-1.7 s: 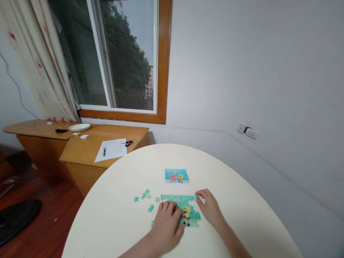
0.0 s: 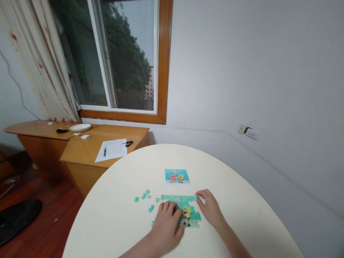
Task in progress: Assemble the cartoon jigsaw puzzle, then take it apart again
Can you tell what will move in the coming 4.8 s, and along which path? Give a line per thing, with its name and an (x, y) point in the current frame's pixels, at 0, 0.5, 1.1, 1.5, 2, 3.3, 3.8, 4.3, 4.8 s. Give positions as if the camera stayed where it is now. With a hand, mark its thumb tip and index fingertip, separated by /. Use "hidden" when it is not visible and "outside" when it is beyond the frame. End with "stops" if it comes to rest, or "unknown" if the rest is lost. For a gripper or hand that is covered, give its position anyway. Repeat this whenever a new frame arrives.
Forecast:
pale green jigsaw piece: (158, 200) (158, 200) (158, 200) (158, 200) (158, 200) (159, 196) (155, 187) (140, 174) (139, 172)
left hand: (184, 227)/(184, 215) (184, 228)/(184, 216) (184, 227)/(184, 216) (183, 226)/(184, 215) (183, 227)/(183, 216) (155, 201)/(157, 201) (155, 191)/(157, 188) (140, 172)/(138, 171) (142, 172)/(139, 168)

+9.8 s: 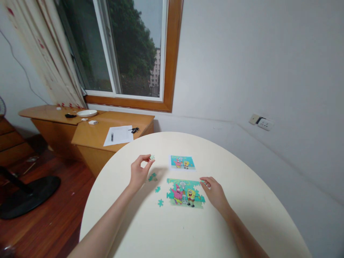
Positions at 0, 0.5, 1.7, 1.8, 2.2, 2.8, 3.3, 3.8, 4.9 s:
pale green jigsaw piece: (152, 158) (149, 155) (145, 158) (145, 158) (145, 160) (145, 158) hidden hidden (147, 158)
left hand: (153, 160)/(151, 157) (152, 157)/(149, 155) (144, 158)/(142, 155) (145, 157)/(142, 157) (146, 156)/(142, 157) (144, 155)/(142, 156) (142, 153)/(141, 157) (141, 154)/(141, 158) (144, 157)/(150, 152)

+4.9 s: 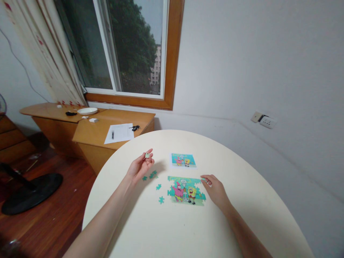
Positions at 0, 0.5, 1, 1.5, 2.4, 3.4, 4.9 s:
left hand: (145, 154)/(151, 150) (146, 155)/(152, 150) (144, 153)/(149, 155) (142, 149)/(147, 159) (142, 149)/(146, 160) (146, 150)/(149, 156) (150, 157)/(152, 152)

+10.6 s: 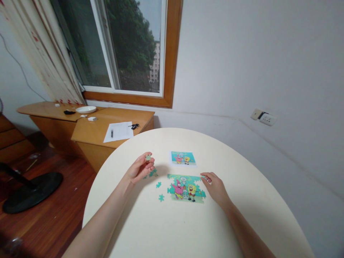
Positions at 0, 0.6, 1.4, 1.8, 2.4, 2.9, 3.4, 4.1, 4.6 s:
pale green jigsaw piece: (148, 158) (148, 158) (151, 159) (153, 161) stops
left hand: (146, 158)/(150, 155) (146, 158)/(150, 154) (152, 158)/(153, 157) (154, 159)/(154, 163) (153, 161)/(154, 163) (153, 160)/(155, 161) (153, 162)/(156, 160) (157, 165)/(158, 159) (157, 164)/(158, 159)
right hand: (202, 177)/(199, 176) (202, 177)/(200, 176) (203, 177)/(200, 175) (207, 175)/(204, 175) stops

